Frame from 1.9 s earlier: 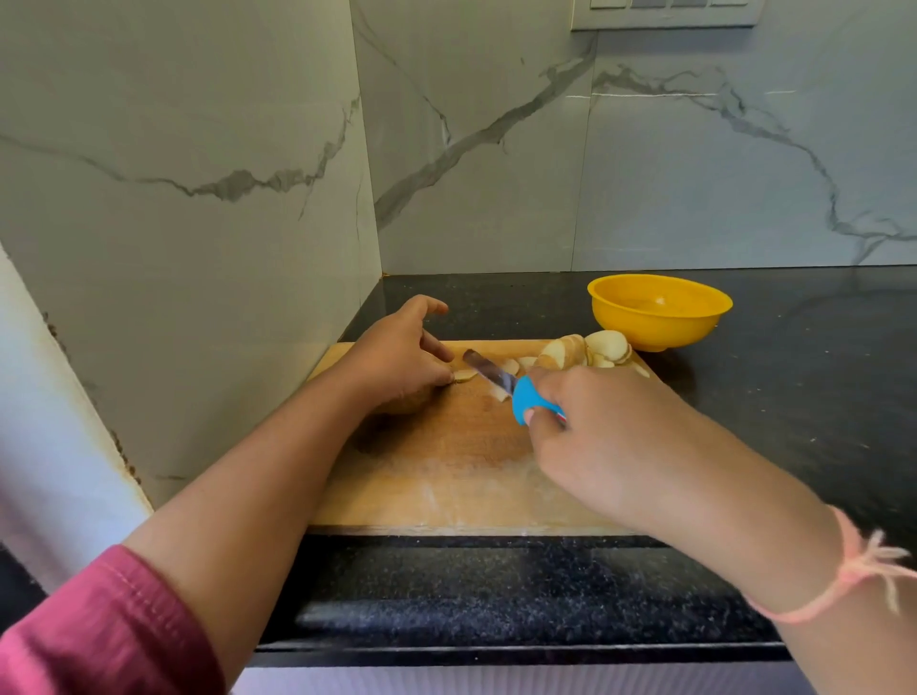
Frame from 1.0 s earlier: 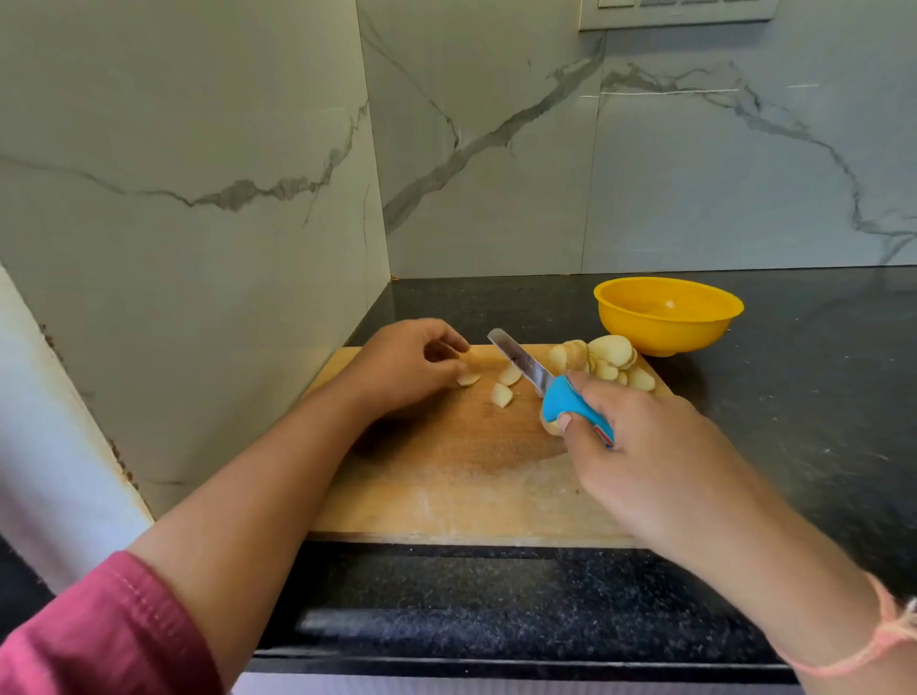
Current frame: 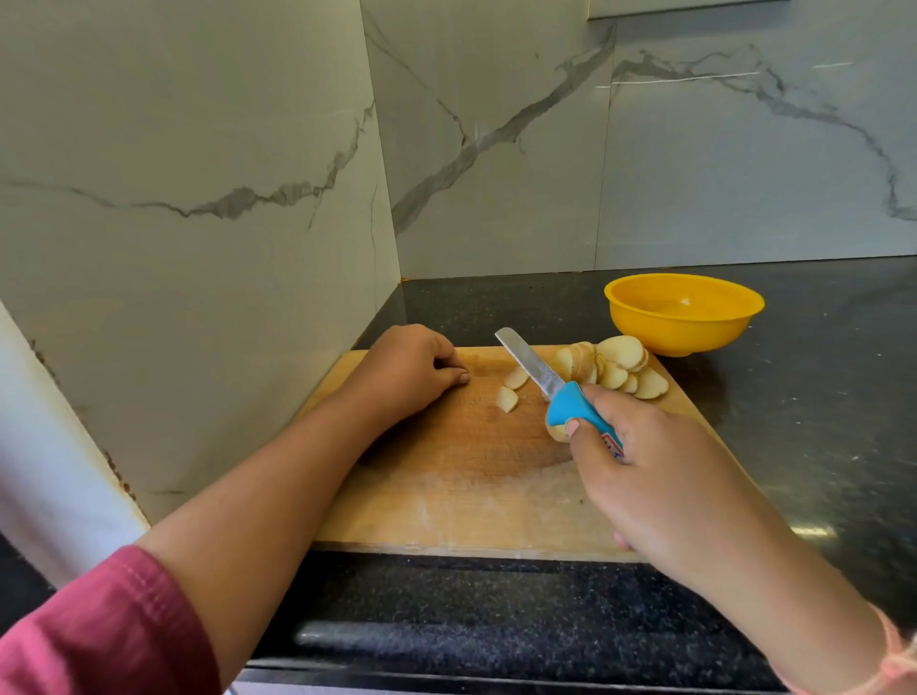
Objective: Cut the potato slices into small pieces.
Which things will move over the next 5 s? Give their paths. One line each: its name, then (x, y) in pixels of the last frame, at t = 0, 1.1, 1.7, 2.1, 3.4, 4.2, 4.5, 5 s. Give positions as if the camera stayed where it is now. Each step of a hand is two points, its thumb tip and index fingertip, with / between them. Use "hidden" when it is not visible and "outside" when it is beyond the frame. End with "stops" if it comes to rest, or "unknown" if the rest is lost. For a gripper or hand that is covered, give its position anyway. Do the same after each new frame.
knife with blue handle: (559, 393) (564, 391) (515, 411) (521, 420) (577, 399) (579, 397) (550, 409) (542, 418)
squarish potato piece: (506, 400) (507, 400) (466, 392) (462, 395) hidden hidden hidden hidden
small potato slice: (516, 377) (516, 377) (516, 377) (516, 377) (516, 377) (506, 381) (492, 384) (494, 386)
left hand: (466, 370)/(466, 368) (505, 395)/(512, 390) (464, 389)/(454, 365) (465, 387)/(455, 364) (393, 358)/(418, 346) (502, 373)/(478, 374) (469, 372)/(463, 373) (482, 374)/(481, 383)
right hand: (566, 407)/(556, 356) (571, 405)/(550, 385) (513, 417)/(505, 354) (525, 432)/(509, 388) (587, 414)/(563, 400) (588, 408)/(569, 395) (548, 411)/(541, 349) (543, 431)/(531, 388)

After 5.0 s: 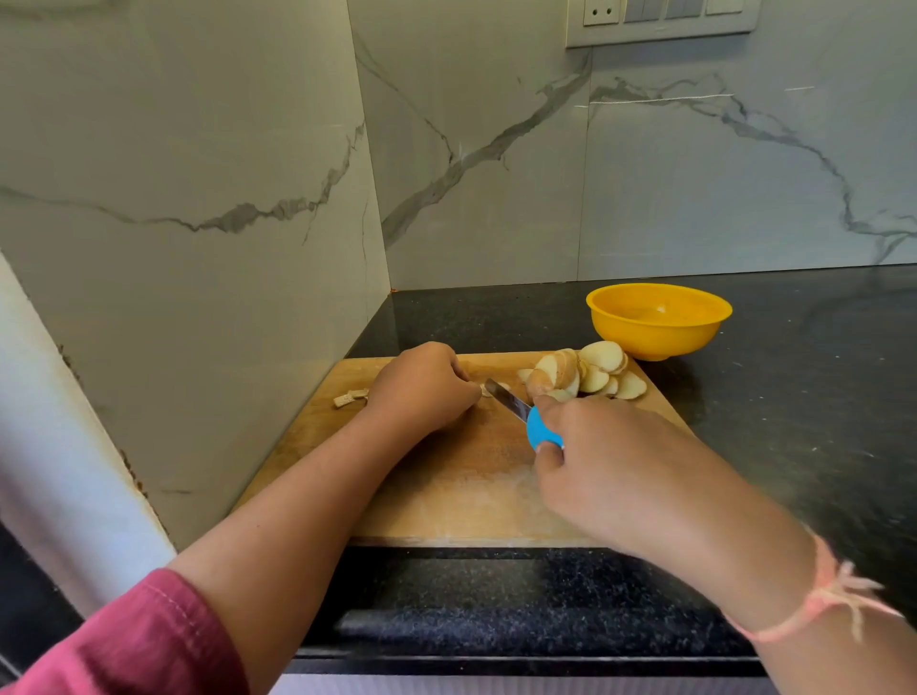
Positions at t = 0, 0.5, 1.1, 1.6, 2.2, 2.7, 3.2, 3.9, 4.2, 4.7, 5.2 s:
knife with blue handle: (530, 417) (535, 407) (536, 411) (566, 384) (572, 378) (573, 380) (583, 378) (592, 375) (591, 373) (563, 384) (525, 389)
small potato slice: (484, 390) (488, 389) (495, 387) (465, 372) hidden hidden hidden hidden hidden hidden hidden
round potato slice: (546, 371) (546, 371) (546, 371) (546, 371) (546, 371) (546, 371) (546, 371) (544, 373) (544, 373) (472, 389) (472, 381)
left hand: (473, 379)/(471, 387) (473, 381)/(475, 386) (493, 380)/(494, 379) (475, 371)/(492, 363) (426, 383)/(429, 385) (418, 397)/(429, 398) (410, 399)/(427, 395) (543, 382)/(540, 362) (552, 387)/(538, 365) (476, 402)/(484, 365) (481, 387)/(480, 369)
right hand: (531, 428)/(520, 390) (537, 419)/(530, 385) (538, 427)/(528, 395) (578, 382)/(570, 328) (582, 392)/(567, 359) (580, 400)/(569, 386) (587, 399)/(571, 386) (598, 395)/(583, 378) (599, 394)/(580, 372) (568, 400)/(558, 394) (529, 394)/(524, 357)

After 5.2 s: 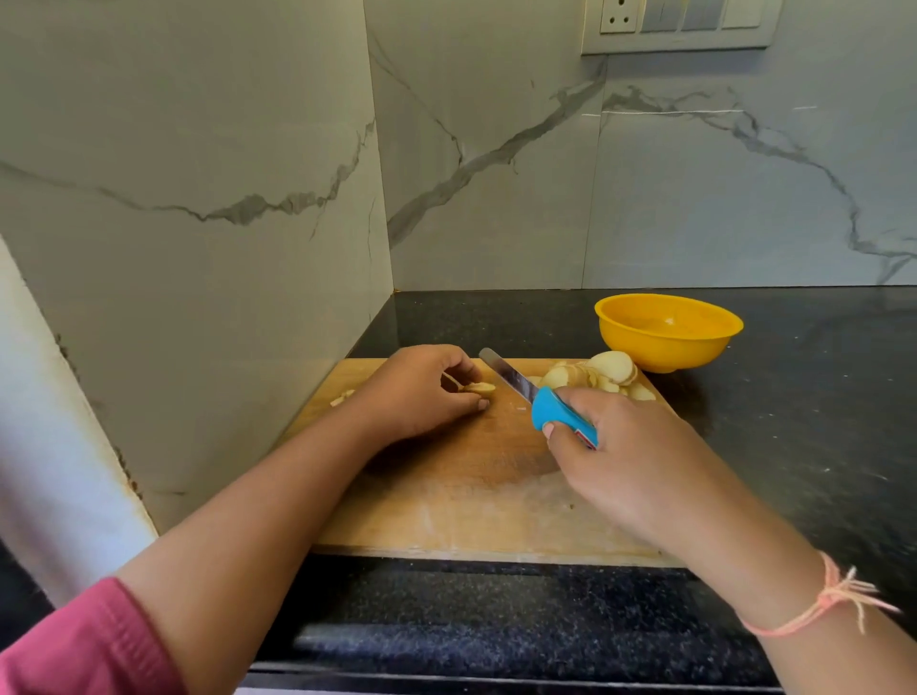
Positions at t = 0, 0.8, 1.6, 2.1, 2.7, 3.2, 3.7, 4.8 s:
knife with blue handle: (536, 398) (518, 403) (519, 411) (535, 390) (498, 396) (524, 435) (541, 426) (505, 399)
left hand: (488, 393)/(487, 375) (467, 391)/(461, 359) (470, 393)/(469, 381) (460, 388)/(463, 374) (461, 392)/(445, 333) (460, 392)/(474, 351) (473, 391)/(481, 374) (469, 384)/(465, 382)
right hand: (542, 404)/(536, 365) (525, 404)/(515, 353) (526, 430)/(521, 394) (540, 398)/(525, 366) (495, 418)/(505, 417) (524, 461)/(509, 417) (542, 434)/(536, 420) (519, 418)/(513, 398)

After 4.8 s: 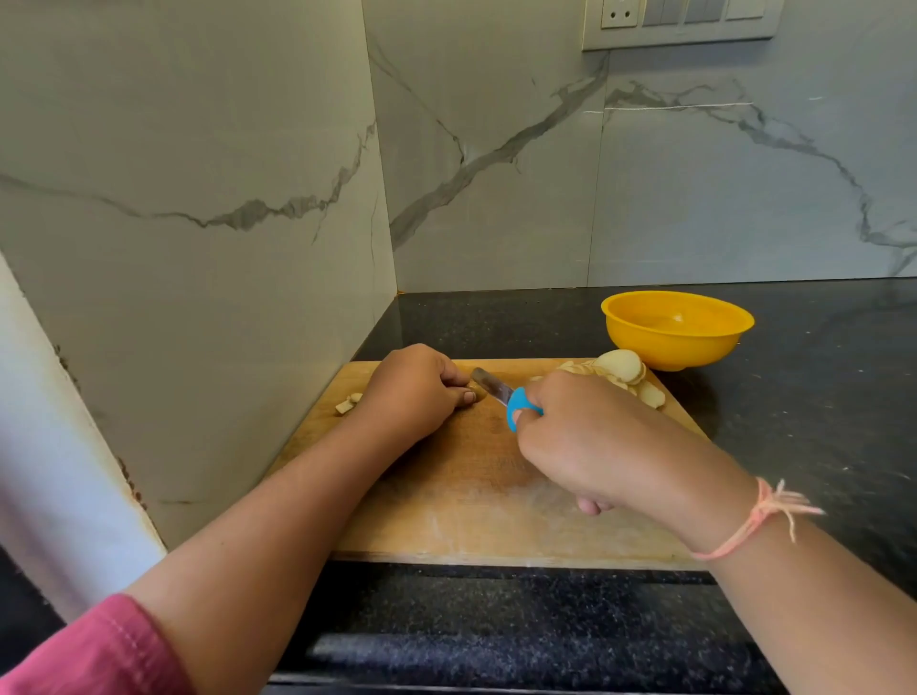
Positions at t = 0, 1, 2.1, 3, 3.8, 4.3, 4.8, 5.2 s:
knife with blue handle: (512, 400) (516, 412) (519, 407) (514, 426) (507, 412) (537, 403) (541, 396) (623, 341)
round potato slice: (474, 393) (474, 398) (474, 397) (474, 394) (472, 392) (461, 386) (408, 384) (398, 396)
left hand: (474, 385)/(471, 383) (466, 383)/(461, 378) (458, 383)/(462, 375) (459, 385)/(446, 350) (448, 380)/(449, 371) (471, 392)/(484, 380) (388, 377)/(409, 371) (389, 359)/(391, 345)
right hand: (525, 419)/(519, 399) (519, 423)/(517, 416) (518, 421)/(514, 401) (525, 455)/(516, 429) (506, 434)/(509, 428) (539, 408)/(533, 381) (545, 403)/(539, 376) (637, 354)/(614, 346)

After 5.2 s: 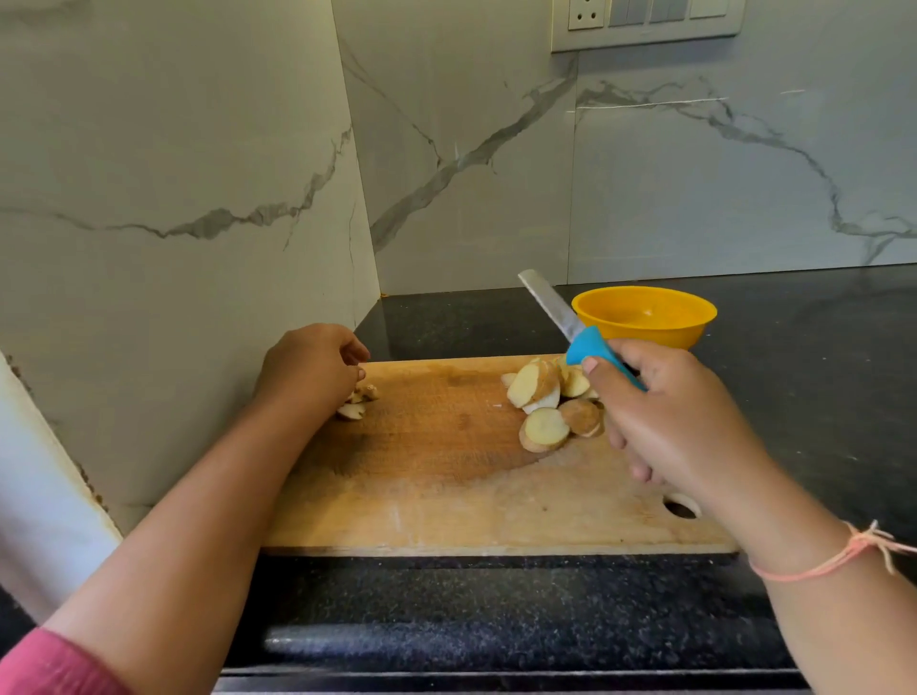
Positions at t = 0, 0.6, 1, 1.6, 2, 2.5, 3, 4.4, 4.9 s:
knife with blue handle: (579, 337) (600, 352) (590, 357) (588, 361) (586, 364) (584, 360) (497, 388) (478, 393) (497, 394)
round potato slice: (524, 384) (535, 384) (532, 384) (530, 383) (521, 391) (498, 370) (444, 387) (454, 389) (454, 391)
left hand: (362, 361)/(365, 347) (543, 386)/(546, 361) (552, 389)/(541, 362) (548, 389)/(532, 363) (538, 397)/(517, 372) (499, 363)/(510, 337) (428, 376)/(442, 356) (456, 393)/(446, 388) (440, 391)/(447, 390)
right hand: (592, 348)/(572, 342) (606, 368)/(597, 378) (596, 376)/(590, 391) (592, 378)/(587, 385) (590, 382)/(586, 392) (585, 380)/(581, 386) (497, 390)/(495, 360) (480, 411)/(477, 397) (493, 405)/(491, 392)

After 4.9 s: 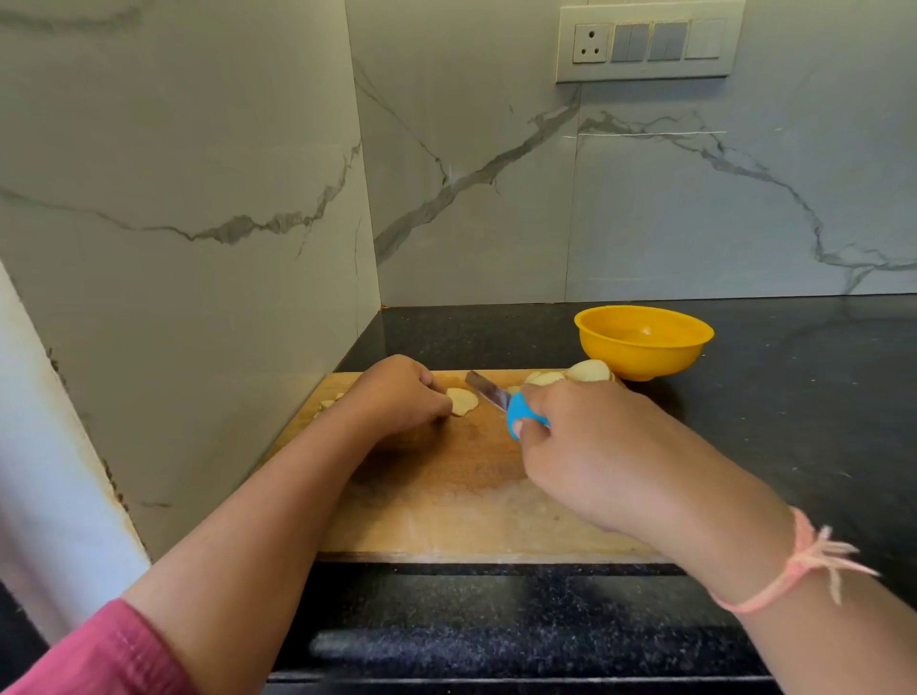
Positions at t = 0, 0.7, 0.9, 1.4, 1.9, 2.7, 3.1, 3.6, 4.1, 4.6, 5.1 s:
knife with blue handle: (510, 404) (517, 437) (512, 411) (480, 412) (531, 443) (511, 410) (502, 410) (528, 435) (482, 405) (505, 414) (484, 421)
left hand: (447, 401)/(453, 400) (444, 396)/(448, 390) (445, 398)/(444, 388) (446, 401)/(427, 362) (444, 396)/(450, 358) (463, 400)/(466, 380) (467, 398)/(453, 384) (463, 399)/(455, 389) (455, 403)/(444, 365) (443, 405)/(442, 371) (436, 398)/(428, 339)
right hand: (508, 414)/(503, 403) (519, 457)/(511, 437) (509, 420)/(500, 399) (482, 433)/(478, 417) (537, 444)/(517, 404) (515, 424)/(514, 410) (506, 415)/(503, 399) (536, 444)/(528, 418) (492, 427)/(494, 421) (509, 435)/(505, 428) (490, 445)/(490, 434)

